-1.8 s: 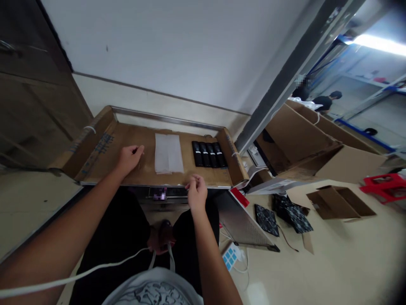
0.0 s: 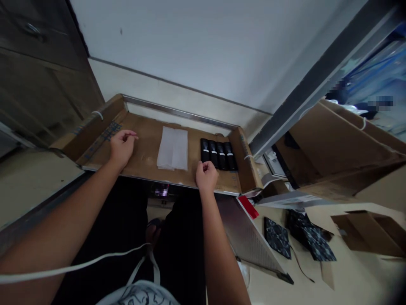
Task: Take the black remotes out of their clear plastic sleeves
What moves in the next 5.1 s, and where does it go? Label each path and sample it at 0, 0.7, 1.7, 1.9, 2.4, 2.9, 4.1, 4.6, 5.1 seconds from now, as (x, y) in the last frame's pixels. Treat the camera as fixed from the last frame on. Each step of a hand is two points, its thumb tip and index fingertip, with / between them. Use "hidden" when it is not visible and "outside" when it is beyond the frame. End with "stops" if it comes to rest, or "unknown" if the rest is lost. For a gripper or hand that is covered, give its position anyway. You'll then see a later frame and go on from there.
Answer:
left hand: (133, 136)/(136, 134) (135, 137)/(140, 137) (136, 138)/(141, 137) (136, 137)/(141, 136) (137, 138)/(142, 137) (137, 138)/(142, 137) (138, 139)/(143, 139) (140, 140)/(145, 139) (141, 141)/(146, 139)
right hand: (201, 161)/(201, 168) (202, 161)/(201, 168) (201, 161)/(201, 167) (201, 162)/(200, 168) (201, 162)/(200, 167) (201, 162)/(200, 168) (200, 163)/(199, 165) (183, 169)/(185, 161) (181, 167)/(180, 166)

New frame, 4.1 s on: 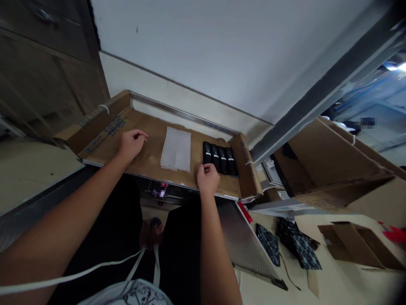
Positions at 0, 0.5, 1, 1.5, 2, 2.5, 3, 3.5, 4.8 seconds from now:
clear plastic sleeve: (183, 151) (183, 151) (183, 151) (183, 151) (184, 148) (189, 145) (200, 210) (190, 258) (177, 229)
left hand: (142, 137)/(147, 137) (144, 138)/(149, 138) (145, 139)/(150, 138) (145, 139)/(150, 139) (145, 139)/(150, 138) (143, 137)/(148, 137) (139, 168)/(145, 166) (183, 291)/(202, 276) (180, 232)/(189, 231)
right hand: (202, 166)/(202, 168) (186, 170)/(188, 163) (184, 169)/(183, 168) (181, 167)/(184, 162) (183, 166)/(181, 165) (196, 162)/(193, 160) (212, 237)/(207, 239) (194, 290)/(182, 289) (182, 253)/(176, 244)

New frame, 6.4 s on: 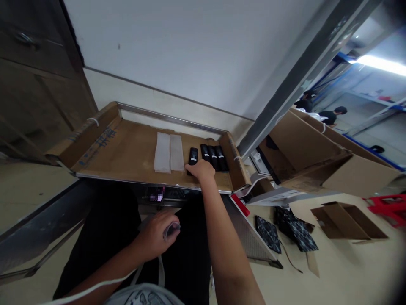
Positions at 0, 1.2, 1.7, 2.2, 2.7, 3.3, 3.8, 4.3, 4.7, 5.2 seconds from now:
clear plastic sleeve: (170, 230) (171, 220) (173, 225) (154, 215) (162, 203) (156, 210) (160, 213) (168, 219) (170, 224) (176, 235)
black remote with white label: (193, 159) (197, 233) (193, 235) (188, 234) (187, 231) (179, 235) (180, 234) (180, 232) (180, 232) (178, 236)
left hand: (174, 229)/(178, 228) (169, 222)/(178, 215) (170, 225)/(181, 221) (172, 238)/(191, 224) (172, 218)/(179, 213) (170, 226)/(184, 223) (175, 232)/(181, 231) (170, 241)/(176, 243) (175, 240)/(176, 242) (172, 236)/(172, 237)
right hand: (187, 166)/(198, 167) (206, 239)/(206, 243) (200, 237)/(197, 236) (193, 236)/(191, 233) (192, 237)/(188, 233) (182, 241)/(180, 230) (180, 237)/(178, 228) (180, 237)/(179, 229) (182, 234)/(179, 230) (178, 234)/(175, 232)

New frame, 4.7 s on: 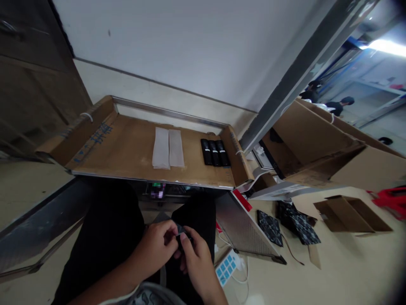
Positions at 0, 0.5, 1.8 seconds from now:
clear plastic sleeve: (170, 222) (176, 232) (165, 217)
black remote with white label: (180, 230) (178, 234) (167, 224)
left hand: (175, 238)/(176, 239) (172, 234)/(172, 235) (161, 183)/(158, 184)
right hand: (182, 232)/(180, 227) (178, 232)/(175, 230) (178, 269)/(182, 245)

